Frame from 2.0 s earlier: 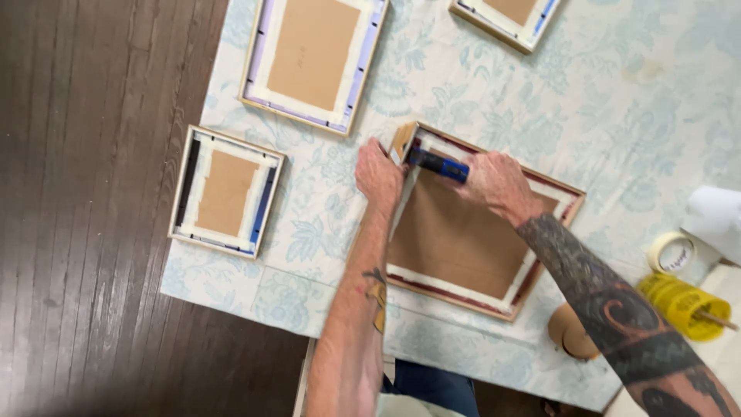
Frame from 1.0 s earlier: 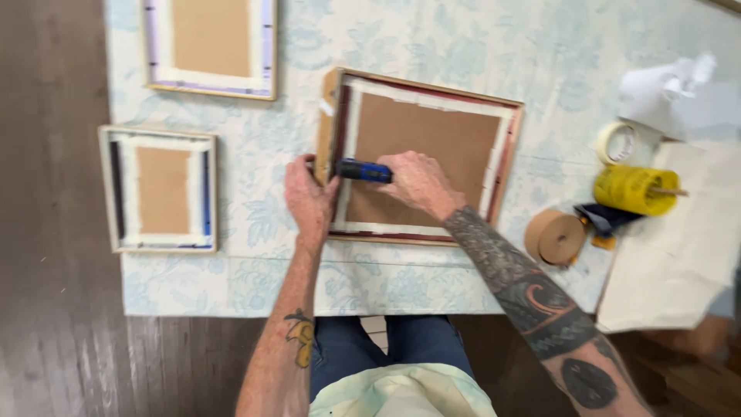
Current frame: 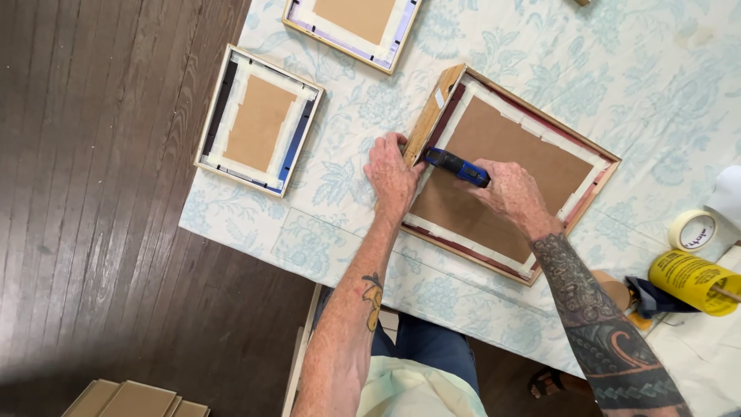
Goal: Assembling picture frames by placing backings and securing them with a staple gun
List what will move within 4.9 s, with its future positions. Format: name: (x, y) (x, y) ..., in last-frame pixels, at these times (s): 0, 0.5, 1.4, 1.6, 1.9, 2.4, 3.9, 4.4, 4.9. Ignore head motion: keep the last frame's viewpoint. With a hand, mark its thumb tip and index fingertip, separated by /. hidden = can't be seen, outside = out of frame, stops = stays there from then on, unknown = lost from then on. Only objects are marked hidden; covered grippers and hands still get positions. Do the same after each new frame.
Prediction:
blue and black staple gun: (462, 169) (461, 171) (459, 173) (457, 171) (467, 174) (436, 223) stops
long wooden block with a white face: (423, 130) (426, 130) (423, 136) (420, 134) (422, 130) (418, 136) (421, 140) stops
left hand: (424, 169)/(404, 145) (423, 168)/(405, 144) (419, 168)/(405, 148) (417, 168)/(404, 148) (422, 172)/(402, 142) (407, 192)/(395, 159) (396, 208)/(392, 169) (391, 208)/(390, 180) (395, 210)/(391, 181)
right hand: (460, 189)/(468, 177) (459, 189)/(468, 177) (454, 187)/(471, 188) (455, 187)/(479, 190) (463, 198)/(479, 196) (431, 238)/(445, 231) stops

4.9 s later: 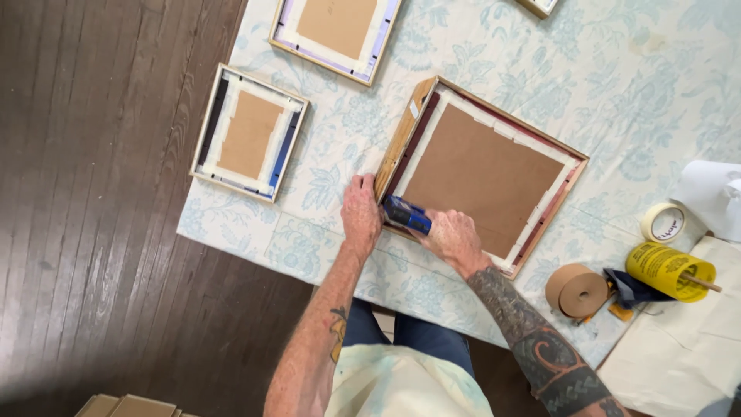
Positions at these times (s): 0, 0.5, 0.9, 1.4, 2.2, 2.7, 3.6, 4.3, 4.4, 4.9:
large wooden picture frame with brown backing and maroon border: (482, 177) (482, 177) (482, 177) (482, 177) (481, 182) (486, 181) (444, 147) (477, 170) stops
blue and black staple gun: (411, 217) (579, 132) (588, 69) (583, 65) (608, 72) (608, 72) (608, 72) (608, 72) (608, 72) (599, 55)
long wooden block with a white face: (401, 145) (395, 145) (401, 137) (403, 133) (389, 133) (438, 281) (395, 163) (412, 131) (403, 118) (414, 98)
left hand: (378, 207)/(373, 179) (384, 196)/(373, 180) (402, 164)/(384, 147) (409, 143)/(391, 126) (405, 127)/(392, 129) (445, 246)/(427, 251) (420, 141)/(395, 141) (448, 111)/(415, 106) (428, 98)/(402, 94) (422, 96)/(410, 90)
right hand: (408, 228)/(426, 224) (565, 149)/(576, 143) (581, 81)/(593, 86) (576, 79)/(588, 71) (525, 129)/(526, 120) (534, 123)/(541, 128) (530, 160)/(530, 165) (583, 170)/(588, 169) (608, 124)/(627, 117) (592, 75)/(601, 58)

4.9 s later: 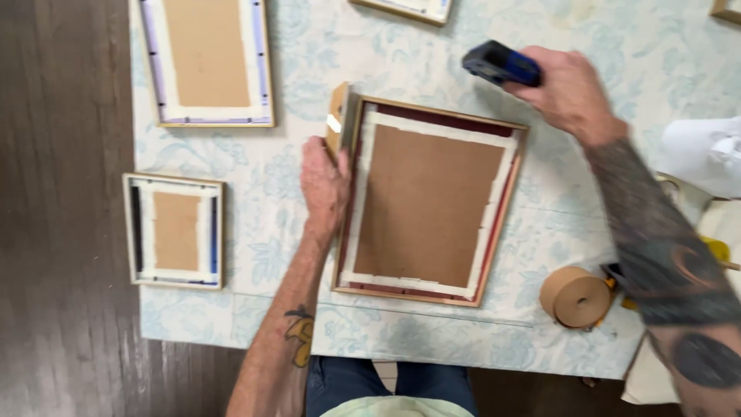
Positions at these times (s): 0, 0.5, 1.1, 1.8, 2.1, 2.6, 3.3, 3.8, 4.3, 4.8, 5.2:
blue and black staple gun: (509, 66) (411, 144) (398, 142) (397, 140) (395, 141) (394, 144) (394, 145) (393, 148) (393, 146) (392, 146) (409, 197)
long wooden block with a white face: (336, 156) (348, 161) (353, 153) (352, 150) (353, 151) (351, 150) (354, 150) (355, 152) (354, 150) (354, 149) (346, 166)
left hand: (343, 152)/(329, 149) (362, 155)/(338, 140) (365, 145)/(343, 127) (364, 146)/(342, 127) (364, 146)/(342, 127) (366, 152)/(343, 133) (364, 155)/(345, 138) (364, 158)/(343, 137) (363, 157)/(342, 137) (357, 158)/(344, 137) (364, 184)/(335, 145)
right hand: (508, 90)/(512, 68) (415, 164)/(409, 135) (411, 160)/(395, 130) (409, 159)/(393, 127) (404, 159)/(389, 128) (406, 163)/(389, 133) (398, 163)/(398, 145) (390, 160)/(410, 154) (391, 161)/(411, 153) (396, 159)/(419, 154) (410, 216)/(426, 208)

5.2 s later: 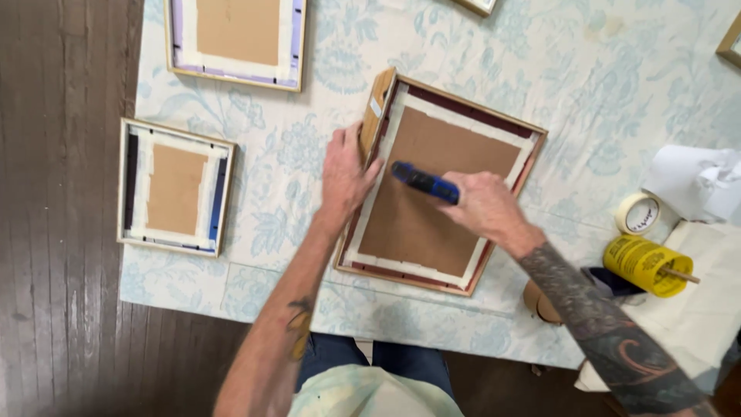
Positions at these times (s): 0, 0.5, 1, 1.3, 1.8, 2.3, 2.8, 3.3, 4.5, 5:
blue and black staple gun: (430, 184) (402, 195) (402, 195) (400, 196) (400, 196) (401, 195) (402, 198) (400, 194) (377, 260) (376, 261)
long wooden block with a white face: (367, 145) (366, 146) (371, 144) (367, 145) (369, 147) (370, 146) (371, 147) (369, 143) (354, 190) (356, 190)
left hand: (382, 165)/(359, 121) (370, 197)/(348, 161) (369, 194)/(350, 165) (366, 195)/(349, 164) (368, 195)/(349, 168) (366, 195)/(348, 173) (366, 194)/(348, 174) (365, 192)/(348, 173) (350, 252)/(332, 215) (350, 255)/(333, 218)
right hand: (430, 203)/(445, 197) (404, 213)/(417, 204) (405, 214)/(417, 203) (404, 212)/(416, 202) (404, 214)/(416, 206) (402, 214)/(418, 206) (402, 214)/(419, 208) (404, 213)/(420, 208) (381, 275)/(393, 264) (383, 275)/(394, 265)

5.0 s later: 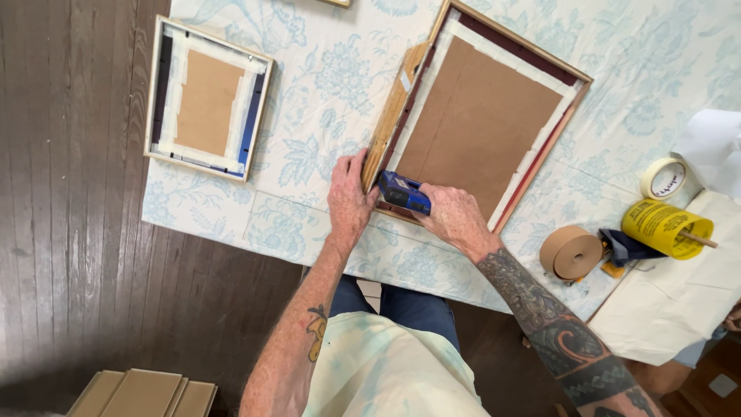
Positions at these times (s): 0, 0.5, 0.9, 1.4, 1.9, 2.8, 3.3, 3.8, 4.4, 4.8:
blue and black staple gun: (408, 196) (404, 197) (407, 193) (543, 210) (558, 206) (562, 202) (562, 202) (562, 202) (613, 197) (668, 180)
long wooden block with a white face: (390, 124) (386, 127) (386, 119) (382, 116) (377, 123) (374, 129) (374, 129) (374, 129) (369, 99) (406, 84)
left hand: (378, 191)/(365, 150) (375, 192)/(364, 163) (378, 192)/(366, 165) (376, 179)/(359, 161) (360, 179)/(353, 156) (392, 188)/(380, 161) (393, 189)/(382, 161) (398, 191)/(385, 160) (342, 133)/(334, 103) (398, 133)/(387, 106)
right hand: (413, 211)/(424, 202) (415, 212)/(424, 204) (416, 213)/(427, 208) (529, 210)/(536, 217) (552, 200)/(549, 208) (414, 136)/(408, 117) (444, 92)/(439, 64) (471, 89)/(476, 54) (614, 174)/(629, 178) (586, 167)/(615, 157)

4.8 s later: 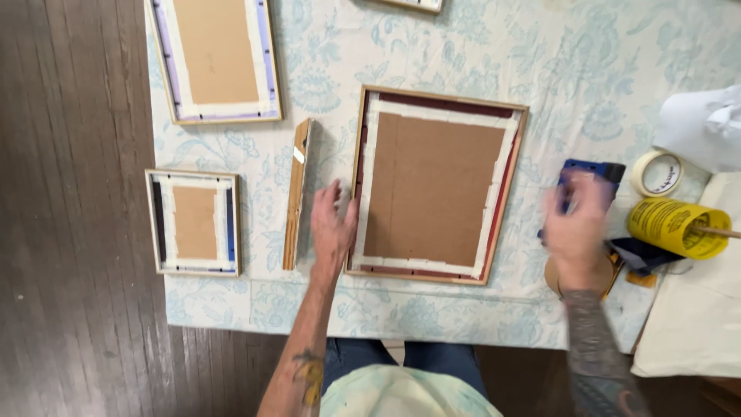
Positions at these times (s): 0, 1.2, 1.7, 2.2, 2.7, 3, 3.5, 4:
large wooden picture frame with brown backing and maroon border: (434, 188) (434, 184) (433, 159) (406, 154) (414, 165) (420, 169) (419, 176) (419, 176)
blue and black staple gun: (585, 197) (585, 197) (585, 197) (585, 197) (585, 197) (585, 197) (585, 197) (568, 189)
long wooden block with a white face: (298, 193) (298, 193) (298, 193) (298, 193) (298, 193) (298, 193) (298, 193) (285, 162)
left hand: (352, 199)/(337, 179) (430, 270)/(412, 273) (390, 186)/(343, 182) (408, 108)/(385, 61) (367, 190)/(333, 162) (354, 189)/(337, 162) (347, 202)/(329, 171) (304, 177)/(287, 148)
right hand: (538, 188)/(562, 171) (433, 94)/(431, 85) (498, 130)/(536, 112) (433, 244)/(449, 233) (483, 196)/(503, 176) (482, 209)/(499, 188) (503, 210)/(523, 181) (562, 184)/(575, 183)

